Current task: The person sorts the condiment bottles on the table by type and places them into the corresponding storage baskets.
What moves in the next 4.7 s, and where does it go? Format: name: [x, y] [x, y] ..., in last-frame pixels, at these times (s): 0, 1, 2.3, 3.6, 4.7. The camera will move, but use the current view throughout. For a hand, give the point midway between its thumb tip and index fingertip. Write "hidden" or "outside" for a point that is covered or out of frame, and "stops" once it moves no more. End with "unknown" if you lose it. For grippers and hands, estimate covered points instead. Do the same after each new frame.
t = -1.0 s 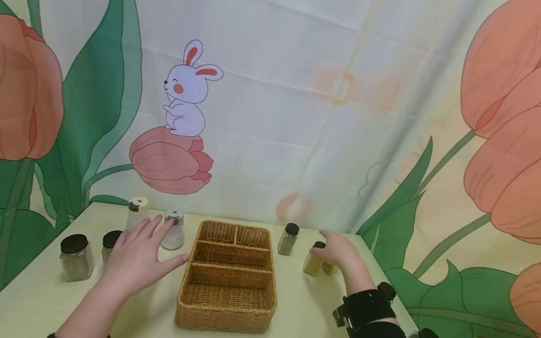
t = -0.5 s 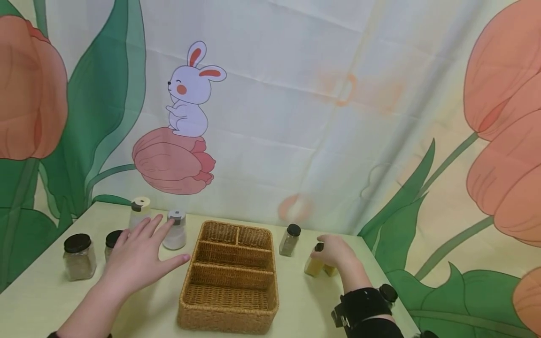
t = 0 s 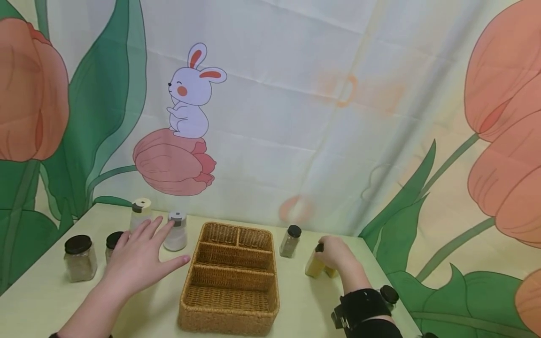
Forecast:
yellow spice bottle with black cap: [316, 262] [318, 252] [271, 218] [262, 237] [249, 234]
right hand: [315, 246] [317, 236] [271, 203] [258, 227] [245, 227]

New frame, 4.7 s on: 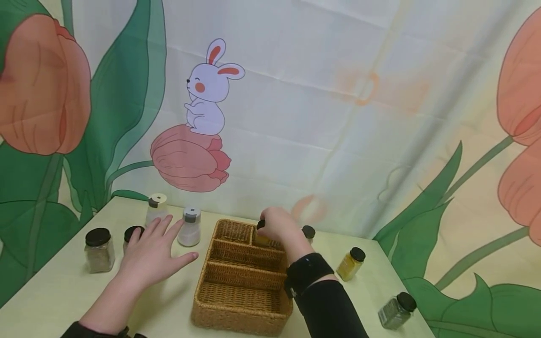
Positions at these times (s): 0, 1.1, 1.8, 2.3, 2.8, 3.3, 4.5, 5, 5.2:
right hand: [259, 226] [256, 226] [251, 215] [270, 210] [293, 214] [316, 221] [343, 238] stops

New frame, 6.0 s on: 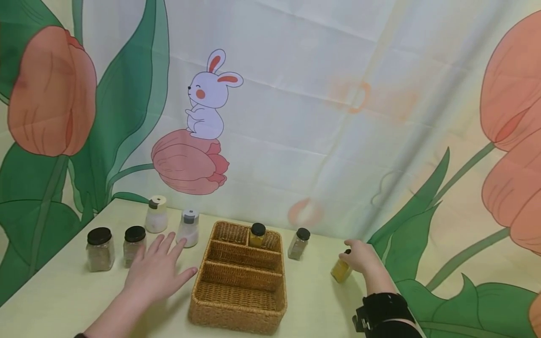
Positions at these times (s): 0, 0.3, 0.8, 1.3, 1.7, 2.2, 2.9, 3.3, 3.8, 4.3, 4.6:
yellow spice bottle with black cap: [342, 268] [342, 267] [343, 266] [343, 265] [340, 250] [332, 232] [298, 221] [282, 224] [275, 231] [271, 236] [271, 237]
right hand: [339, 246] [340, 247] [343, 250] [344, 248] [341, 237] [332, 218] [298, 207] [283, 212] [276, 221] [272, 224] [270, 227]

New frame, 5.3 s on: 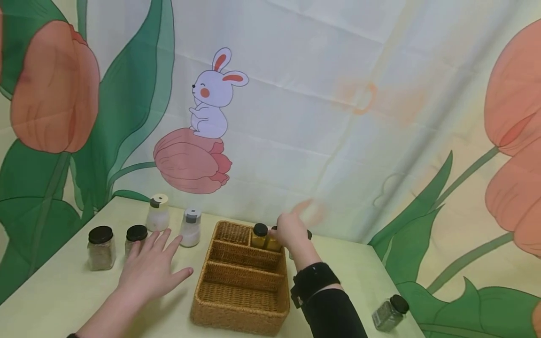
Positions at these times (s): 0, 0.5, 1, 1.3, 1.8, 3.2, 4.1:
right hand: [273, 231] [271, 233] [271, 233] [272, 226] [277, 220] [304, 246] [333, 260]

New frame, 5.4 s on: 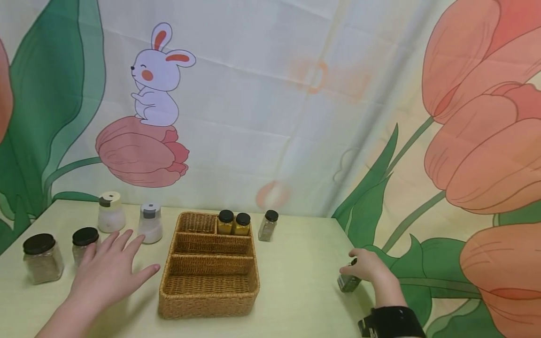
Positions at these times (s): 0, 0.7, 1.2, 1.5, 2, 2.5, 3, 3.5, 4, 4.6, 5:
square jar of dark green herbs: [349, 278] [350, 277] [343, 272] [337, 263] [318, 246] [295, 229] [259, 214] [221, 208] [193, 216] [187, 224] [188, 226]
right hand: [341, 258] [346, 260] [341, 257] [336, 249] [317, 234] [295, 218] [262, 204] [225, 197] [195, 203] [185, 215] [184, 219]

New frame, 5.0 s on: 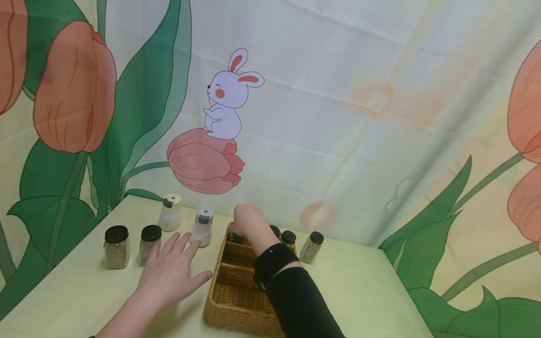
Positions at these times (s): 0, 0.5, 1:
right hand: [233, 227] [233, 229] [250, 219]

